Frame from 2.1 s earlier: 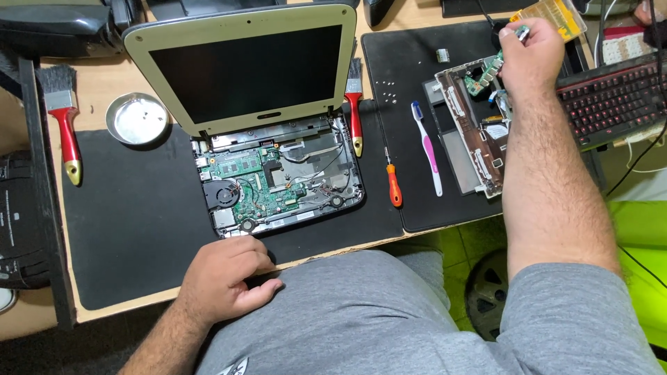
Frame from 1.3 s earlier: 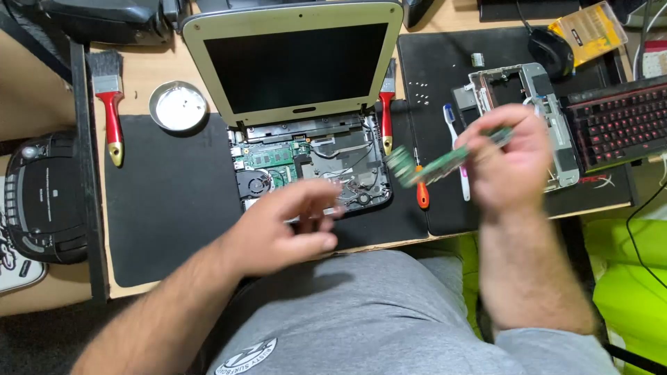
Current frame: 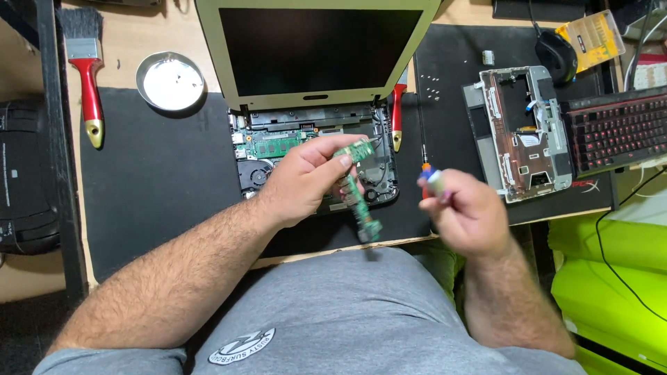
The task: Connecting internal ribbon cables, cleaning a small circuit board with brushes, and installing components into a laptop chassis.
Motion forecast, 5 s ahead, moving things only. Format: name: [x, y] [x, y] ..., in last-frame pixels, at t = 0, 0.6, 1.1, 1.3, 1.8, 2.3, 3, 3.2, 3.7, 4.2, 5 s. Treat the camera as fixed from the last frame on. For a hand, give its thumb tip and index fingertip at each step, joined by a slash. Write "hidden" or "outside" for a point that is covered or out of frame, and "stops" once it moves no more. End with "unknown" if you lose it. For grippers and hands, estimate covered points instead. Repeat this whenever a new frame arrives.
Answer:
small green L-shaped circuit board: [355, 187] [343, 157] [348, 160] [347, 157] [352, 153] [354, 151] [351, 157] [350, 154] [351, 150] [346, 153] [344, 152]
pink and white toothbrush: [440, 190] [408, 181] [402, 169] [400, 164] [387, 166] [380, 171] [379, 184] [375, 185] [378, 182] [372, 183] [371, 180]
silver and copper laptop palmrest cover: [526, 132] [526, 132] [526, 132] [526, 132] [526, 132] [526, 132] [526, 132] [526, 132] [519, 136] [514, 145] [514, 145]
left hand: [346, 157]/[362, 140] [345, 170]/[358, 136] [346, 174]/[362, 145] [343, 170]/[359, 141] [344, 168]/[358, 139] [344, 167]/[356, 135] [351, 168]/[356, 145] [350, 165]/[355, 143] [352, 160]/[357, 146] [347, 161]/[352, 148] [347, 162]/[351, 146]
right hand: [420, 197]/[421, 191] [407, 184]/[405, 175] [402, 174]/[404, 167] [396, 172]/[398, 166] [388, 171]/[390, 167] [388, 174]/[391, 171] [384, 194]/[379, 186] [446, 166]/[445, 151] [480, 168]/[495, 141] [559, 59]/[588, 30] [558, 76]/[558, 48]

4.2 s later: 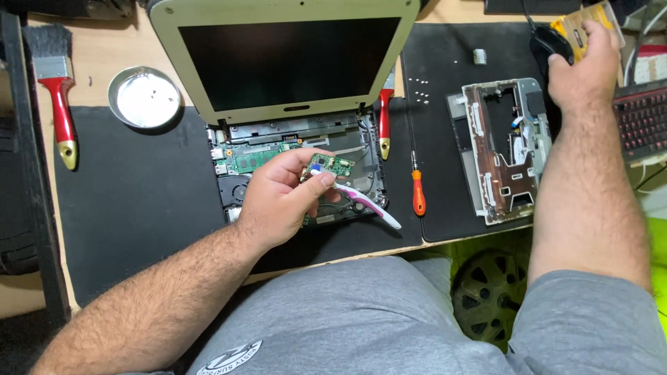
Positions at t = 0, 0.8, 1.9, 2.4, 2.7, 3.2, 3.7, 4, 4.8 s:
small green L-shaped circuit board: [329, 167] [328, 165] [319, 158] [331, 161] [330, 164] [332, 159] [321, 152] [324, 159] [326, 169]
pink and white toothbrush: [357, 197] [357, 194] [362, 179] [368, 180] [384, 169] [359, 183] [374, 173] [390, 174] [383, 175]
black computer mouse: [550, 50] [549, 53] [538, 63] stops
left hand: [330, 176]/[336, 161] [330, 175]/[335, 158] [322, 170]/[321, 143] [320, 174]/[336, 145] [317, 181]/[334, 144] [322, 180]/[335, 141] [317, 176]/[331, 137] [321, 178]/[337, 141] [325, 186]/[344, 151]
right hand: [555, 56]/[585, 24] [555, 73]/[555, 43] [372, 190]/[365, 173] [381, 186]/[380, 181] [395, 176]/[395, 171] [367, 192]/[369, 187] [375, 188]/[379, 184] [390, 186]/[392, 181] [389, 188]/[392, 186]

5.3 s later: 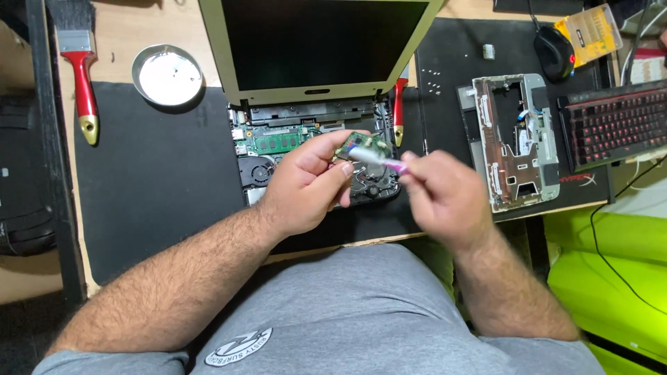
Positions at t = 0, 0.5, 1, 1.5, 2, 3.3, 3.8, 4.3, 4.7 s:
small green L-shaped circuit board: [353, 145] [322, 138] [304, 131] [308, 132] [309, 132] [308, 137] [298, 133] [357, 167] [332, 128]
pink and white toothbrush: [396, 166] [350, 161] [334, 181] [334, 183] [342, 179] [337, 191] [393, 190] [374, 152] [377, 106]
left hand: [345, 164]/[364, 130] [303, 122]/[323, 96] [294, 123]/[311, 97] [288, 115]/[308, 88] [288, 114]/[303, 86] [291, 120]/[303, 101] [280, 105]/[309, 86] [348, 156]/[365, 162] [332, 136]/[340, 100]
right hand: [407, 172]/[408, 169] [367, 187]/[358, 163] [347, 201]/[340, 189] [353, 202]/[338, 188] [363, 204]/[350, 192] [352, 206]/[342, 197] [385, 211]/[399, 185] [340, 172]/[361, 162] [340, 126]/[346, 103]

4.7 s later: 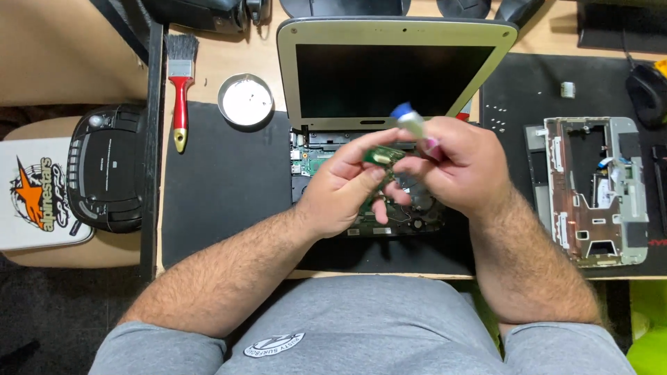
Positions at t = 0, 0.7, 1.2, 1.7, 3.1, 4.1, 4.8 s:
small green L-shaped circuit board: [382, 159] [368, 146] [365, 148] [367, 146] [361, 157] [348, 148] [346, 144]
pink and white toothbrush: [430, 144] [388, 156] [402, 144] [401, 143] [402, 139] [380, 185] [394, 155]
left hand: [382, 167]/[394, 134] [370, 156]/[383, 132] [365, 151]/[375, 126] [367, 149]/[377, 124] [332, 120]/[362, 106] [317, 115]/[349, 105] [308, 115]/[342, 97]
right hand: [391, 160]/[400, 137] [402, 155]/[407, 157] [410, 143]/[412, 145] [409, 145]/[413, 144] [415, 146]/[410, 149] [398, 175]/[401, 181] [404, 164]/[406, 166]

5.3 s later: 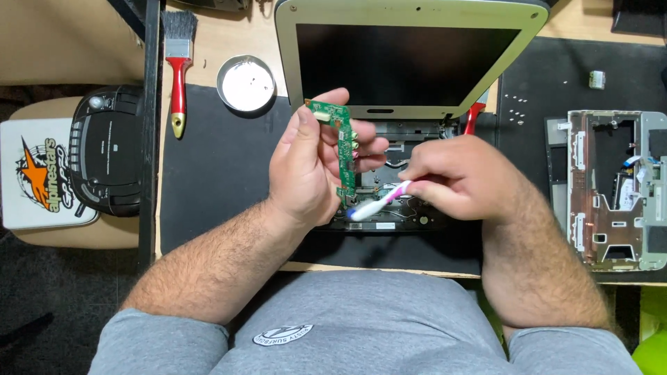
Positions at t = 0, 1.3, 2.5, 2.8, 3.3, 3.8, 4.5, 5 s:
small green L-shaped circuit board: [345, 148] [363, 149] [349, 153] [347, 153] [342, 151] [385, 160] [387, 168] [397, 182]
pink and white toothbrush: [397, 192] [397, 172] [404, 174] [393, 188] [408, 172] [424, 178] [568, 110] [542, 203]
left hand: [307, 108]/[345, 101] [354, 132]/[373, 157] [344, 126]/[357, 154] [335, 123]/[349, 150] [331, 123]/[344, 146] [377, 160]/[381, 175] [384, 162]/[387, 173] [393, 168]/[415, 154]
right hand: [407, 190]/[405, 190] [405, 165]/[412, 172] [406, 176]/[418, 177] [403, 188]/[428, 189] [414, 172]/[429, 174] [424, 172]/[431, 172] [552, 118]/[561, 113] [530, 219]/[529, 204]

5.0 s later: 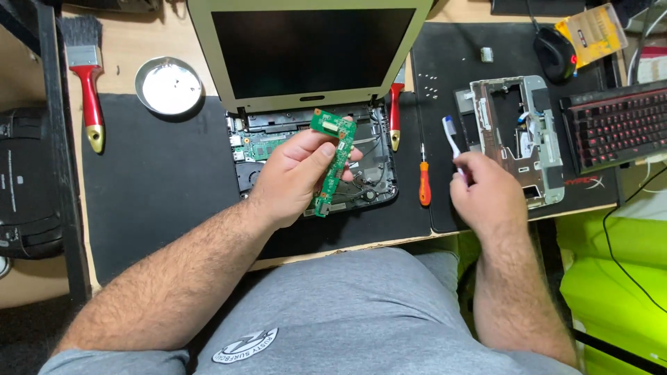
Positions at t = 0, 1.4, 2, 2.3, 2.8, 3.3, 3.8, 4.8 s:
small green L-shaped circuit board: [338, 159] [324, 165] [323, 169] [329, 173] [324, 179] [336, 175] [346, 188] [346, 173]
pink and white toothbrush: [459, 156] [417, 162] stops
red-handled paintbrush: [395, 102] [400, 178] [377, 212] [349, 269] [397, 185] [361, 248] [451, 171] [456, 197]
left hand: [332, 146]/[348, 131] [320, 141]/[339, 120] [317, 139]/[344, 123] [319, 143]/[347, 129] [317, 144]/[347, 128] [324, 156]/[358, 141] [352, 192]/[376, 163] [350, 183]/[365, 150]
right hand: [456, 178]/[453, 166] [395, 202]/[397, 191] [386, 233]/[381, 234] [360, 272]/[354, 269] [397, 219]/[398, 221] [370, 248]/[369, 249] [450, 197]/[460, 168] [459, 208]/[460, 198]

